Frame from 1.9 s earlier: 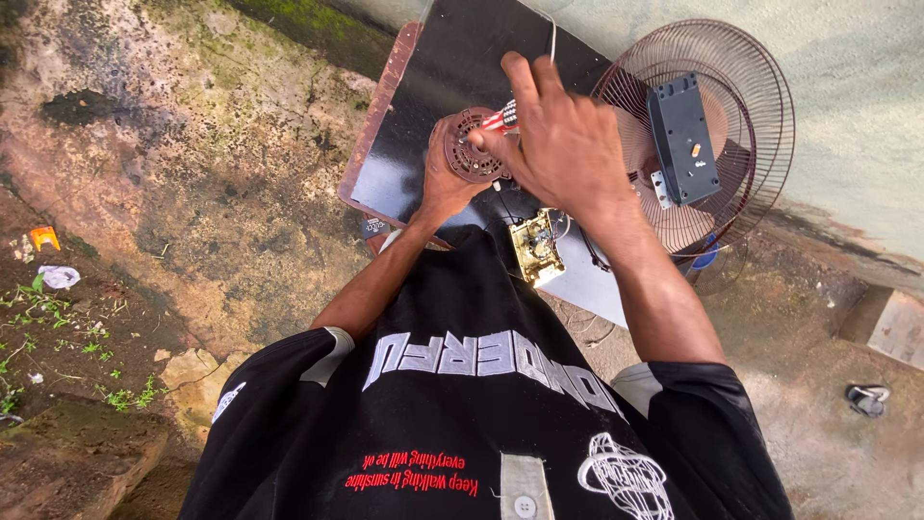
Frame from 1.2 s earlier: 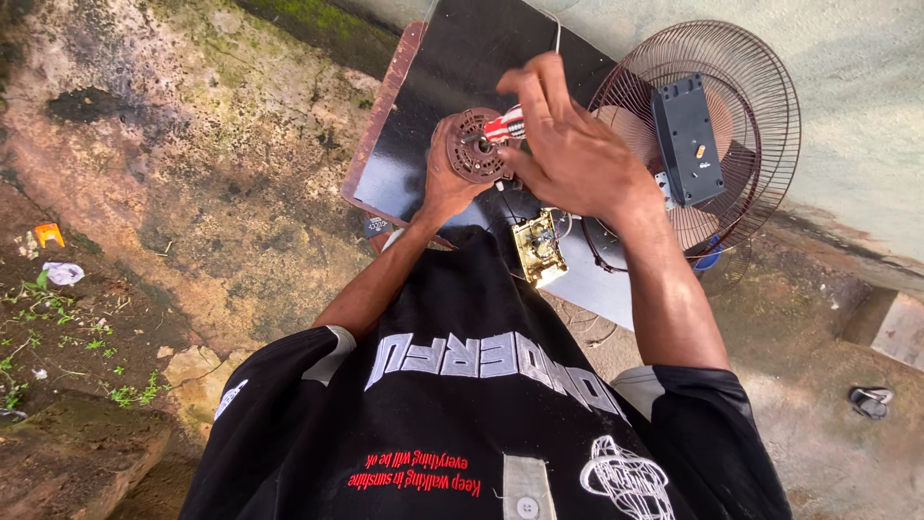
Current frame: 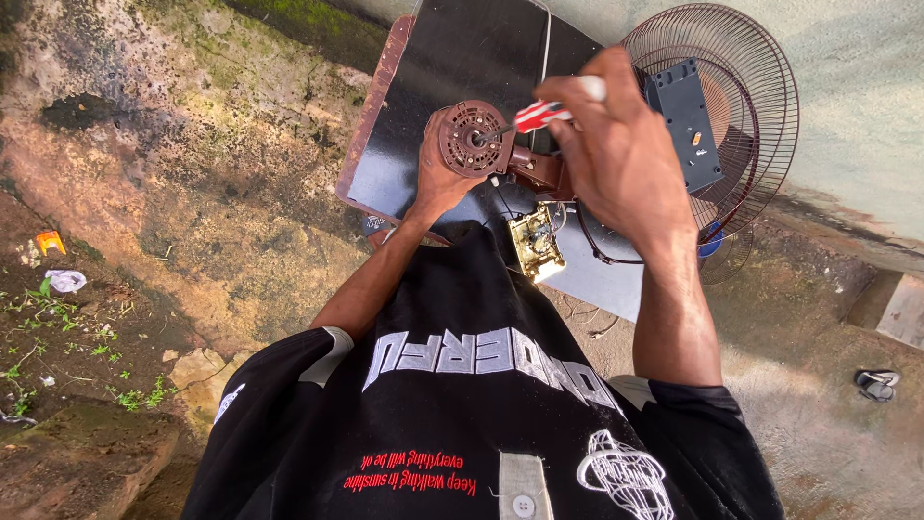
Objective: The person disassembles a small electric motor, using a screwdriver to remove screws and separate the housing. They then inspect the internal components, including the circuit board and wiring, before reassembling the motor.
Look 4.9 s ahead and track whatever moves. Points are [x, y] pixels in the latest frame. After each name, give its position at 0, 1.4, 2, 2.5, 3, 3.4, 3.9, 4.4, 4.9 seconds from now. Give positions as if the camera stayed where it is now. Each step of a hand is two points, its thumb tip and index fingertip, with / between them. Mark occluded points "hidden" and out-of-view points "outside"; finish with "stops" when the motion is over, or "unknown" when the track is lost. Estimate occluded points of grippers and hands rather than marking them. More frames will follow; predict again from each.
red and white flag-pattern screwdriver: [537, 116] [537, 140] [535, 139] [539, 138] [533, 145] [540, 138] [535, 132] stops
right hand: [553, 123]/[547, 93] [556, 159]/[540, 135] [566, 154]/[544, 134] [571, 153]/[547, 134] [554, 168]/[541, 163] [533, 143]/[546, 107] [533, 129]/[554, 103] [534, 149]/[545, 112] [534, 157]/[534, 121]

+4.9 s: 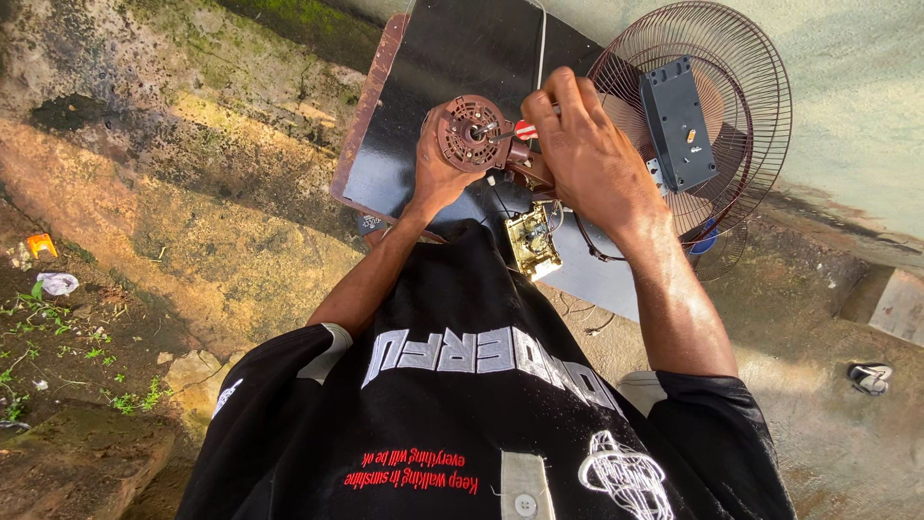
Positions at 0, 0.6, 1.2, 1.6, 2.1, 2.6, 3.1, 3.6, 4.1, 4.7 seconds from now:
right hand: [532, 151]/[531, 115] [524, 146]/[517, 115] [526, 125]/[548, 89] [518, 121]/[542, 97] [535, 143]/[546, 104] [531, 126]/[554, 101] [531, 123]/[557, 91] [547, 137]/[554, 108] [542, 121]/[562, 100] [540, 134]/[557, 99]

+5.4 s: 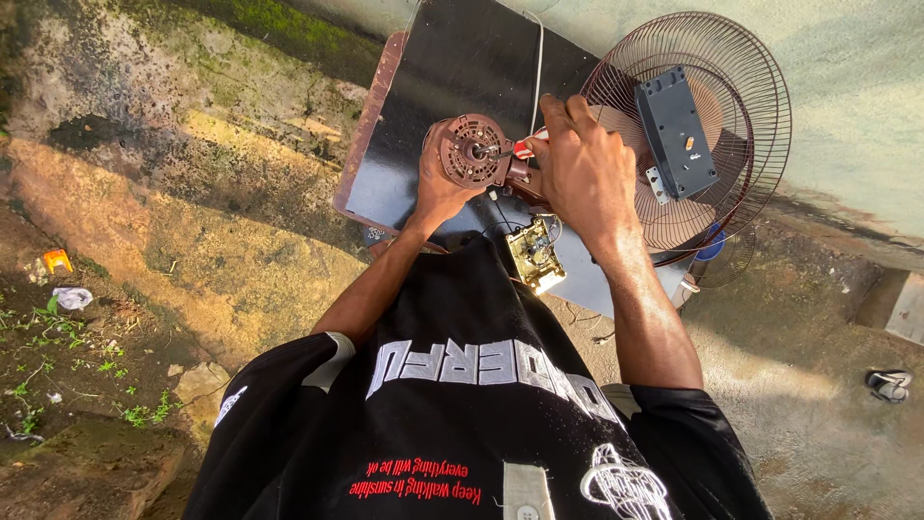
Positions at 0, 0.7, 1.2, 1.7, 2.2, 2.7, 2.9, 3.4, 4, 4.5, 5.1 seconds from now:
red and white flag-pattern screwdriver: [527, 146] [533, 152] [522, 157] [521, 159] [517, 162] [516, 166] [515, 166] [512, 170] [505, 168] [505, 172] [500, 152]
right hand: [528, 143]/[548, 101] [544, 153]/[548, 133] [528, 158]/[535, 144] [530, 166]/[530, 146] [532, 181]/[520, 153] [535, 183]/[522, 155] [535, 183]/[521, 155] [531, 189]/[515, 163] [536, 203]/[510, 194] [539, 196]/[515, 177] [495, 143]/[522, 105]

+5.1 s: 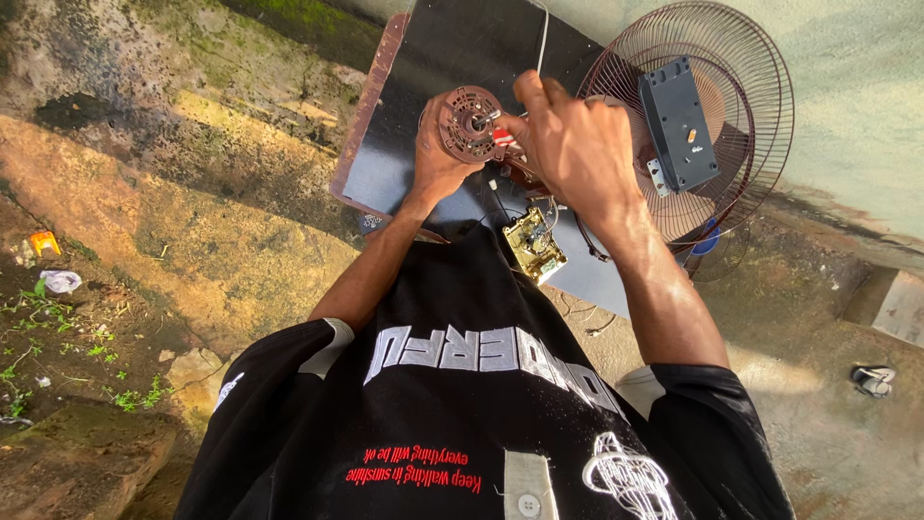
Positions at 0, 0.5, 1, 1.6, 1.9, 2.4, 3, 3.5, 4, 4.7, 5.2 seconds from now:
red and white flag-pattern screwdriver: [507, 136] [510, 139] [514, 134] [520, 131] [522, 133] [519, 138] [512, 143] [523, 145] [552, 100] [541, 110] [538, 110]
right hand: [502, 126]/[531, 87] [502, 151]/[525, 109] [504, 135]/[537, 87] [513, 130]/[536, 89] [517, 133]/[540, 93] [521, 131]/[549, 93] [507, 157]/[512, 125] [516, 132]/[537, 132] [556, 106]/[564, 95] [542, 116]/[551, 94] [541, 114]/[549, 94]

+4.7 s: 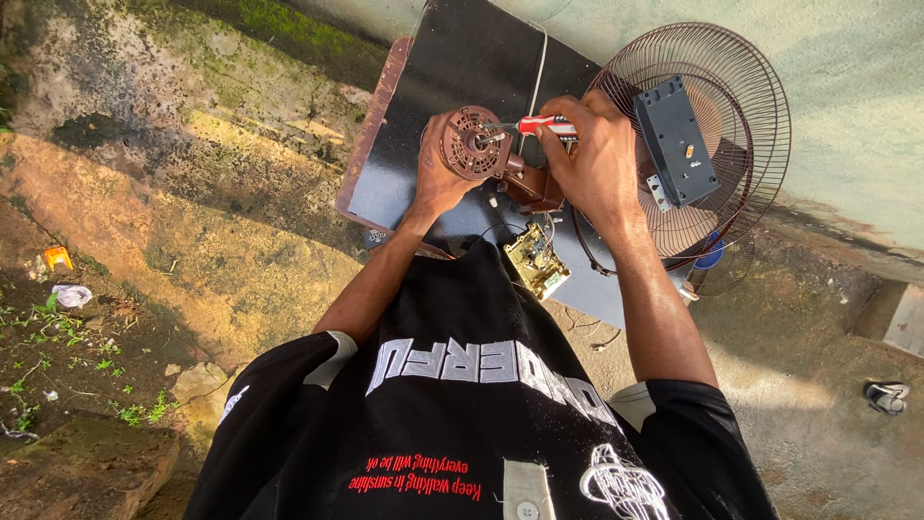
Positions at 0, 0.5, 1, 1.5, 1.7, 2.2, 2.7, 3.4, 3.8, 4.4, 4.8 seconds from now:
red and white flag-pattern screwdriver: [539, 126] [536, 126] [536, 126] [530, 127] [525, 128] [525, 119] stops
right hand: [540, 131]/[548, 110] [539, 129]/[546, 110] [539, 129]/[547, 109] [530, 137]/[530, 118] [526, 152]/[516, 141] [541, 138]/[522, 113] [519, 108]/[541, 70] [525, 119]/[532, 76] [533, 112]/[544, 80] [538, 110]/[547, 82] [531, 105]/[557, 80]

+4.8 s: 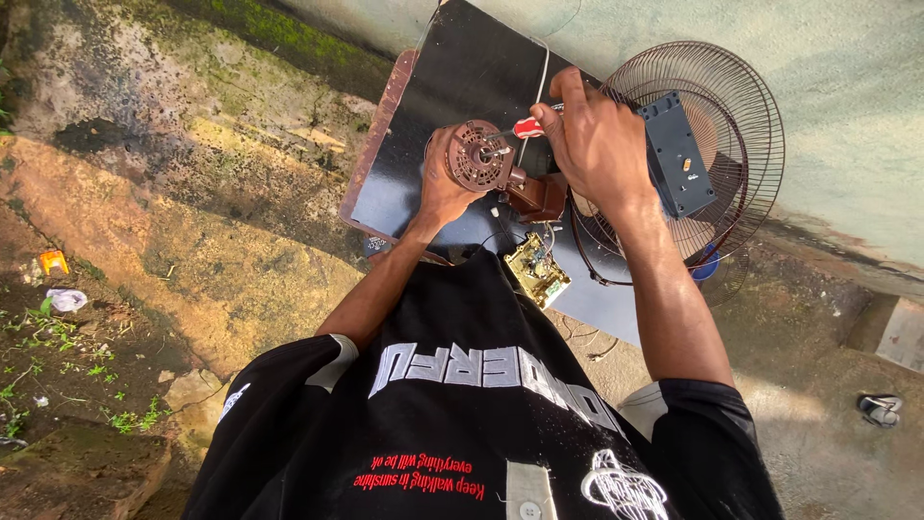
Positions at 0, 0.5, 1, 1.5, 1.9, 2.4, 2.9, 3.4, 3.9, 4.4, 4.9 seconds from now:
red and white flag-pattern screwdriver: [533, 126] [530, 126] [533, 126] [534, 126] [536, 137] [537, 129] [541, 128] [529, 151] [515, 156] stops
left hand: [498, 183]/[469, 129] [496, 180]/[466, 126] [497, 185]/[468, 128] [499, 183]/[469, 128] [497, 183]/[466, 127] [497, 181]/[468, 127] [497, 180]/[471, 129] [498, 178]/[467, 124] [494, 181]/[458, 115] [459, 193]/[433, 113] [465, 192]/[457, 120]
right hand: [536, 116]/[562, 93] [534, 122]/[554, 91] [535, 133]/[550, 98] [533, 141]/[551, 106] [537, 148]/[546, 117] [537, 116]/[550, 118] [538, 117]/[561, 114] [501, 156]/[511, 139] [491, 147]/[498, 138] [494, 141]/[497, 134] [488, 147]/[492, 138]

